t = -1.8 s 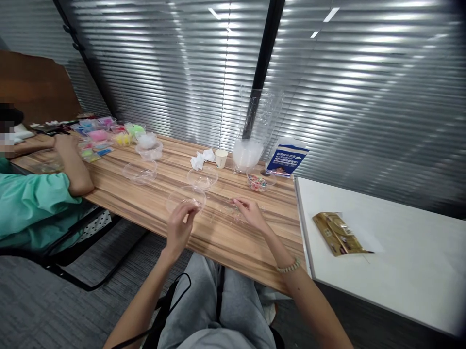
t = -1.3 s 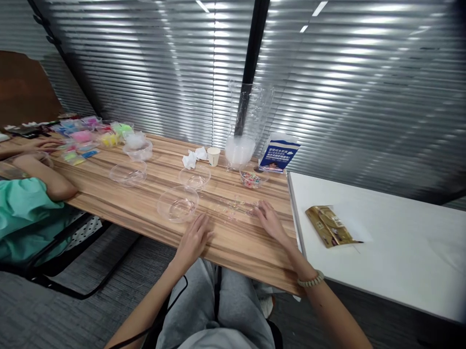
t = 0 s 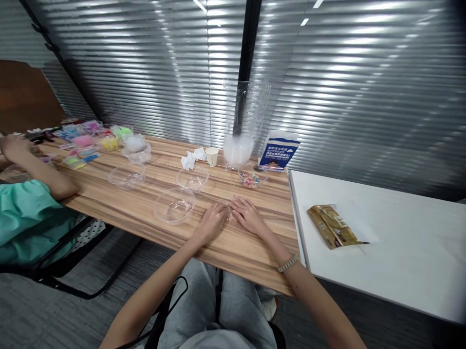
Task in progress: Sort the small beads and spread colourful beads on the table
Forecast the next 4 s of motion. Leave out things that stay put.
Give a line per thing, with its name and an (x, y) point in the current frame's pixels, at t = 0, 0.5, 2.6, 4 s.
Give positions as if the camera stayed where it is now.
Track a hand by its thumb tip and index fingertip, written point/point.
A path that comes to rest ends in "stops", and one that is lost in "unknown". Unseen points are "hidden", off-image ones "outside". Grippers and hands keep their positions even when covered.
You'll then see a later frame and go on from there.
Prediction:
clear plastic bowl: (175, 206) (175, 206) (175, 206) (187, 216)
left hand: (227, 215)/(231, 214) (221, 221)/(223, 211) (206, 227)/(215, 222) (183, 246)/(196, 239)
right hand: (234, 211)/(227, 205) (241, 207)/(238, 199) (238, 203)/(233, 201) (242, 199)/(236, 199)

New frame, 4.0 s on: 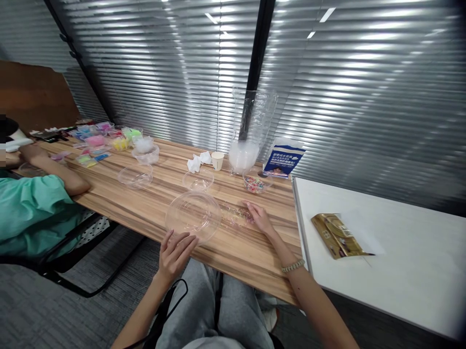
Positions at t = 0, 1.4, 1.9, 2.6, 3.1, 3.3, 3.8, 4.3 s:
clear plastic bowl: (193, 217) (209, 228) (184, 220) (180, 213) stops
left hand: (188, 246)/(201, 240) (201, 256)/(212, 252) (184, 241)/(191, 235) (219, 243)/(222, 224) (222, 240)/(225, 221) (221, 239)/(226, 222) (216, 232)/(219, 217) (217, 223)/(220, 211)
right hand: (246, 203)/(241, 203) (245, 207)/(244, 202) (251, 201)/(242, 203) (232, 223)/(230, 207) (239, 212)/(233, 207) (240, 210)/(237, 206) (243, 208)/(238, 206) (244, 207)/(239, 206)

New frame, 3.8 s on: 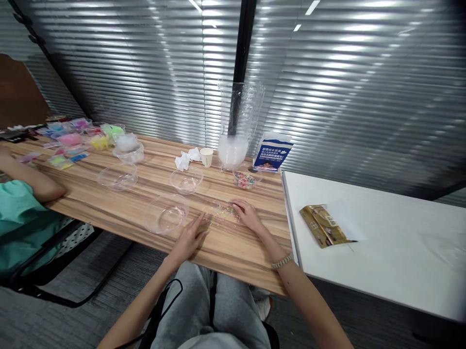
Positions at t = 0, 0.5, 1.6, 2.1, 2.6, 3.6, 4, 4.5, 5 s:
clear plastic bowl: (186, 180) (186, 180) (188, 181) (188, 178) (218, 195) (236, 225) (235, 225) (240, 236) (239, 238)
left hand: (207, 231)/(209, 216) (207, 222)/(210, 209) (197, 176)/(197, 181) (197, 182)/(196, 184) (204, 224)/(217, 220) unknown
right hand: (234, 205)/(229, 203) (234, 204)/(229, 203) (237, 202)/(232, 200) (236, 202)/(231, 202) (243, 198)/(237, 196) (255, 234)/(255, 213) (255, 233)/(252, 214) (264, 237)/(256, 226) (263, 239)/(252, 229)

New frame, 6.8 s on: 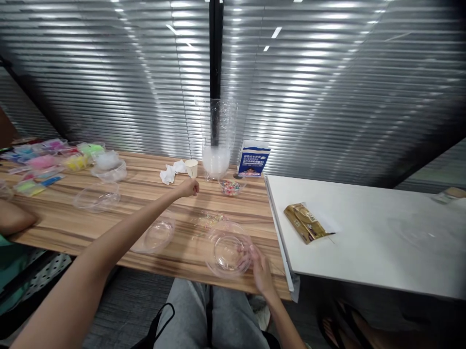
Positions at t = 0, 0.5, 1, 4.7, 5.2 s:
clear plastic bowl: (151, 234) (151, 234) (165, 232) (196, 229) (208, 225)
clear plastic bowl: (229, 249) (230, 251) hidden (252, 238) (252, 238)
left hand: (203, 191)/(199, 192) (159, 209)/(154, 199) (154, 238)/(152, 223) (184, 242)/(176, 216) (197, 234)/(190, 211)

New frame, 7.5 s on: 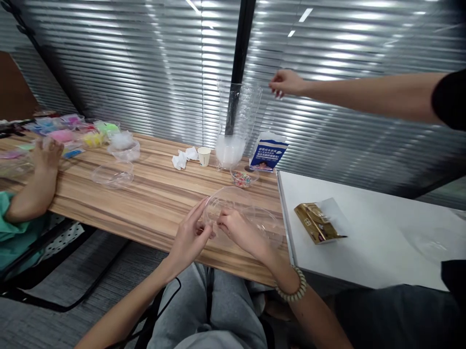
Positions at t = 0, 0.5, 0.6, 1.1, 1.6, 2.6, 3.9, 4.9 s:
clear plastic bowl: (229, 214) (229, 214) (230, 215) (230, 214) (228, 216) (220, 221) (218, 222) (232, 230)
left hand: (213, 221)/(212, 198) (211, 223)/(210, 199) (211, 224)/(210, 199) (210, 223)/(210, 200) (210, 223)/(209, 200) (208, 223)/(206, 206) (206, 224)/(203, 208) (214, 235)/(212, 209)
right hand: (222, 221)/(221, 234) (220, 226)/(222, 236) (220, 225)/(221, 236) (221, 227)/(220, 235) (223, 226)/(217, 230) (264, 219)/(258, 221) (264, 223)/(260, 221) (234, 239)/(229, 244)

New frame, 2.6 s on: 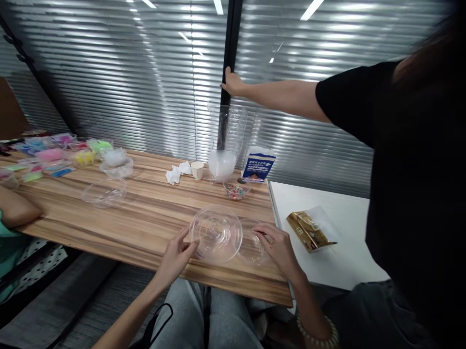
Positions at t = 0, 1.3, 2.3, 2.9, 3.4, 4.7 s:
clear plastic bowl: (216, 235) (213, 236) (227, 244) (232, 245) (233, 245) (228, 239)
left hand: (203, 238)/(201, 221) (201, 239)/(198, 223) (209, 250)/(207, 223) (214, 249)/(214, 223) (215, 249)/(215, 223) (210, 246)/(210, 220)
right hand: (257, 230)/(252, 233) (258, 235)/(254, 233) (229, 253)/(225, 258) (229, 249)/(226, 255) (233, 251)/(230, 261) (248, 236)/(247, 239)

